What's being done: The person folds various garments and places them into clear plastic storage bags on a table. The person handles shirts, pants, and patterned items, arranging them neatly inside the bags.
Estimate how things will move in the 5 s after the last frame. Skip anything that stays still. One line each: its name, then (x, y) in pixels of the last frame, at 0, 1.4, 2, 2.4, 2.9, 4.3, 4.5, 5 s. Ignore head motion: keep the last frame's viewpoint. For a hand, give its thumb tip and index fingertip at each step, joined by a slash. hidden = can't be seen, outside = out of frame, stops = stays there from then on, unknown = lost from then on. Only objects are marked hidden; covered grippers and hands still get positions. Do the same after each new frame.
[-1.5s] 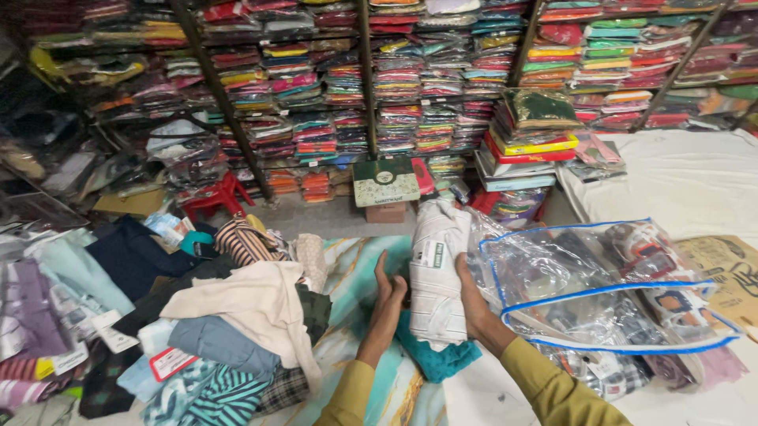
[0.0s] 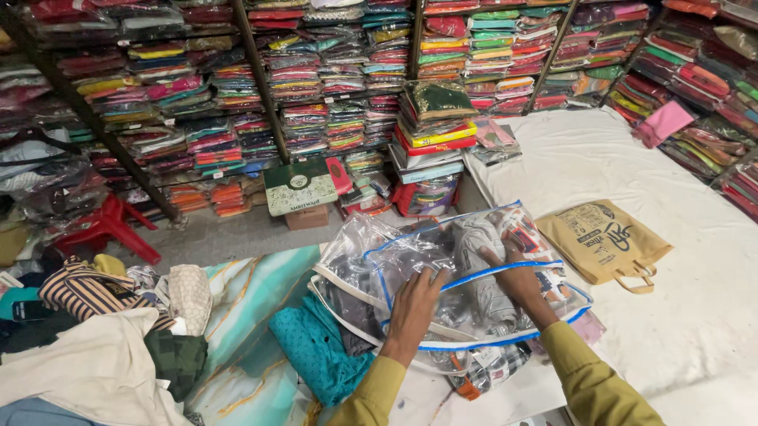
light grey striped shirt: (486, 270) (503, 266) stops
teal dotted shirt: (317, 349) (302, 359) (243, 370) (245, 390) (263, 387) (451, 267) (451, 263) (426, 292)
clear bag with blue trim: (474, 282) (450, 297) (450, 297) (450, 297) (450, 297) (473, 285) (469, 281) (467, 296)
left hand: (430, 298)/(442, 269) (287, 375)/(309, 349) (286, 397)/(269, 358) (288, 409)/(269, 371) (265, 363)/(279, 368) (388, 323)/(395, 274) (377, 327)/(389, 292) (336, 319)/(334, 302)
right hand: (483, 252)/(505, 235) (347, 386)/(334, 369) (304, 384)/(281, 361) (297, 358)/(291, 345) (257, 378)/(281, 364) (444, 290)/(428, 260) (439, 295)/(432, 274) (437, 330)/(434, 316)

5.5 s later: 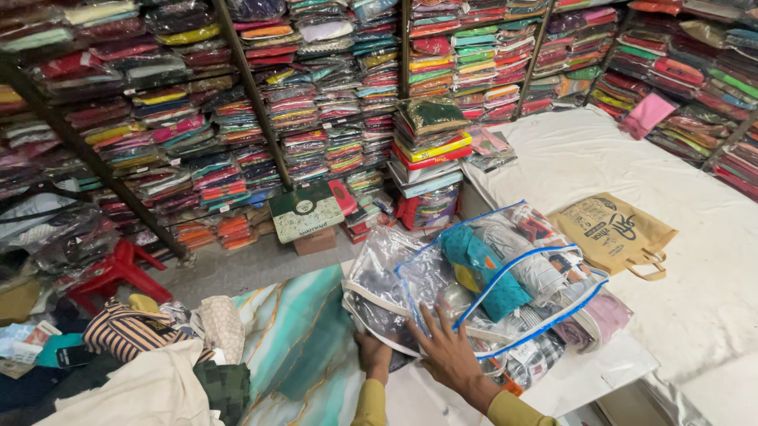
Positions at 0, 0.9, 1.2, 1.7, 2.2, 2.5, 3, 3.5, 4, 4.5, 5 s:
dark grey checked shirt: (381, 319) (315, 359) (320, 360) (346, 337) (424, 291) (511, 304) (481, 302) (447, 287) (451, 293) stops
white shirt with dark buttons: hidden (334, 363) (334, 363) (334, 363) (334, 363) (334, 363) (334, 363) (334, 363) (332, 361) (338, 369) (312, 329)
left hand: (398, 330)/(359, 328) (293, 391)/(294, 381) (296, 404)/(295, 385) (340, 365)/(312, 337) (447, 352)/(410, 291) (460, 325)/(450, 286) (449, 289)/(453, 271) (417, 335)/(420, 302) (362, 352)/(342, 330) (329, 387)/(314, 373) (297, 392)/(277, 360)
right hand: (420, 367)/(408, 316) (345, 379)/(326, 348) (338, 365)/(353, 331) (372, 317)/(345, 331) (423, 284)/(432, 265) (524, 284)/(513, 284) (461, 291)/(463, 256) (446, 310)/(438, 295) (466, 339)/(456, 336) (349, 349)/(371, 333) (317, 376)/(294, 344)

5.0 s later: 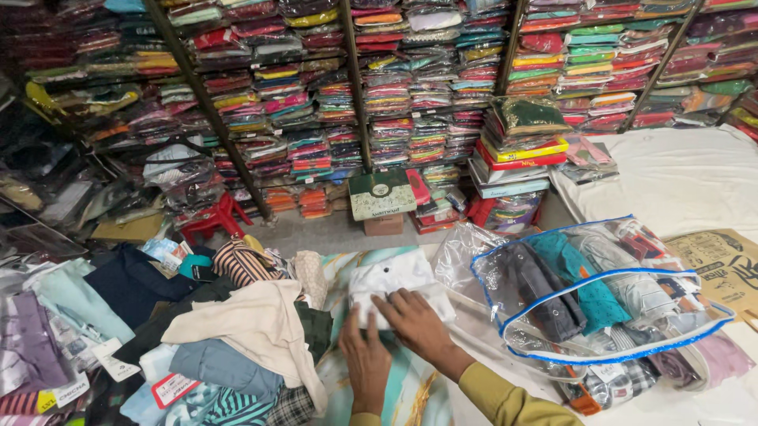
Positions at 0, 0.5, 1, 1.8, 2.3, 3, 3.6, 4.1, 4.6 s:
white shirt with dark buttons: (398, 290) (397, 366) (399, 362) (419, 315) (585, 280) (567, 293) (499, 296) (501, 292) (493, 292)
clear bag with blue trim: (598, 291) (598, 291) (598, 291) (598, 291) (603, 285) (596, 286) (567, 293) (559, 286) (551, 291)
left hand: (377, 342)/(367, 309) (386, 365)/(380, 349) (422, 403)/(401, 341) (422, 324)/(413, 293) (528, 272)/(512, 254) (533, 272)/(537, 260) (496, 312)/(499, 294) (476, 329)/(468, 322) (480, 354)/(472, 336)
right hand: (398, 332)/(384, 298) (406, 368)/(403, 322) (409, 323)/(416, 304) (422, 313)/(417, 296) (599, 273)/(569, 268) (544, 283)/(544, 272) (486, 300)/(487, 266) (483, 309)/(489, 265) (483, 298)/(485, 278)

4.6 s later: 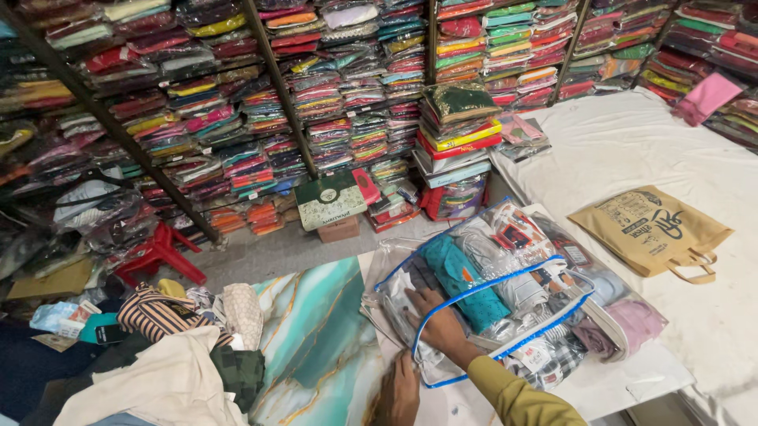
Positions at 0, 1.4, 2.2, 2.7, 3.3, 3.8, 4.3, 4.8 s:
white shirt with dark buttons: (407, 315) (260, 423) stops
clear bag with blue trim: (480, 293) (386, 330) (394, 337) (390, 337) (390, 343) (386, 352) (384, 356) (363, 363)
left hand: (418, 371)/(408, 353) (319, 405)/(315, 405) (329, 406)/(329, 419) outside/(316, 399) outside/(330, 404) outside/(337, 425) (345, 424)/(332, 418) (347, 412)/(317, 379)
right hand: (408, 316)/(409, 294) (372, 398)/(346, 356) outside/(321, 412) outside/(318, 425) outside/(333, 425) outside/(344, 425) (368, 403)/(369, 382) (403, 346)/(378, 309)

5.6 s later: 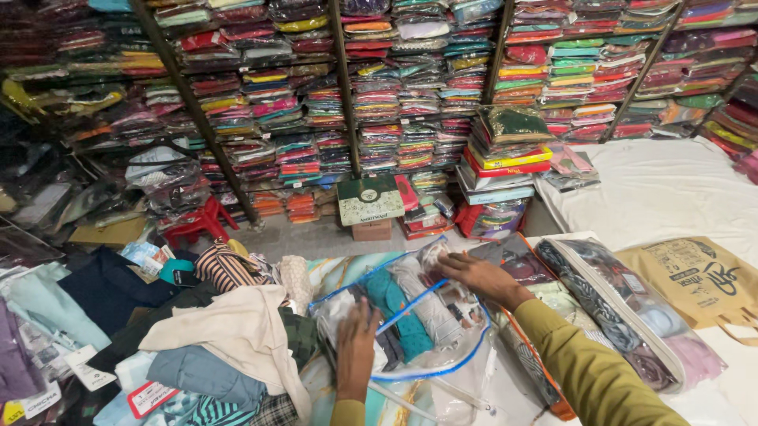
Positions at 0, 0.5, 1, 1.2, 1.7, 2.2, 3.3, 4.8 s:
clear bag with blue trim: (403, 312) (395, 309) (396, 309) (396, 309) (396, 309) (396, 309) (396, 309) (411, 297)
blue-grey folded shirt: (206, 376) (206, 376) (200, 371) (198, 375) (216, 364) (141, 321) (439, 310) (398, 282)
cream garment: (235, 329) (235, 329) (235, 329) (235, 323) (263, 301) (244, 322) (261, 318) (261, 318)
left hand: (364, 336)/(374, 308) (371, 342)/(377, 325) (220, 340)/(184, 323) (205, 352)/(130, 374) (218, 351)/(154, 371) (182, 325)/(97, 319) (424, 326)/(418, 312) (401, 303)/(402, 296)
right hand: (459, 288)/(436, 265) (464, 290)/(447, 271) (275, 294)/(286, 272) (241, 325)/(256, 276) (290, 288)/(291, 267) (290, 338)/(271, 323) (459, 314)/(475, 309) (397, 300)/(404, 268)

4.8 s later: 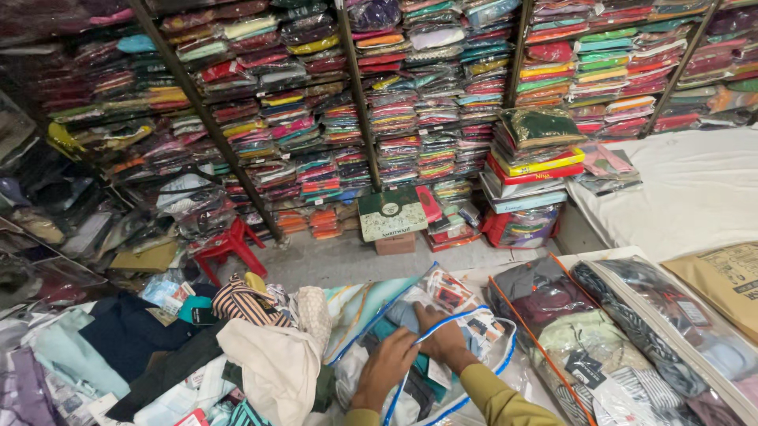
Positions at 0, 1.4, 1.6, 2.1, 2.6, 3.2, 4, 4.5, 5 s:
clear bag with blue trim: (424, 346) (406, 344) (408, 349) (410, 357) (410, 356) (413, 368) (420, 362) (420, 358) (420, 351)
blue-grey folded shirt: (412, 319) (404, 324) (404, 326) (425, 330) stops
left hand: (415, 347)/(416, 340) (375, 349)/(367, 327) (386, 369)/(372, 341) (368, 409)/(356, 398) outside outside outside outside/(408, 413) (422, 393)/(420, 396)
right hand: (412, 341)/(417, 305) (409, 332)/(400, 304) (408, 340)/(403, 308) (432, 365)/(432, 345) outside outside (424, 413)/(423, 413) (432, 391)/(431, 388) (445, 372)/(446, 368)

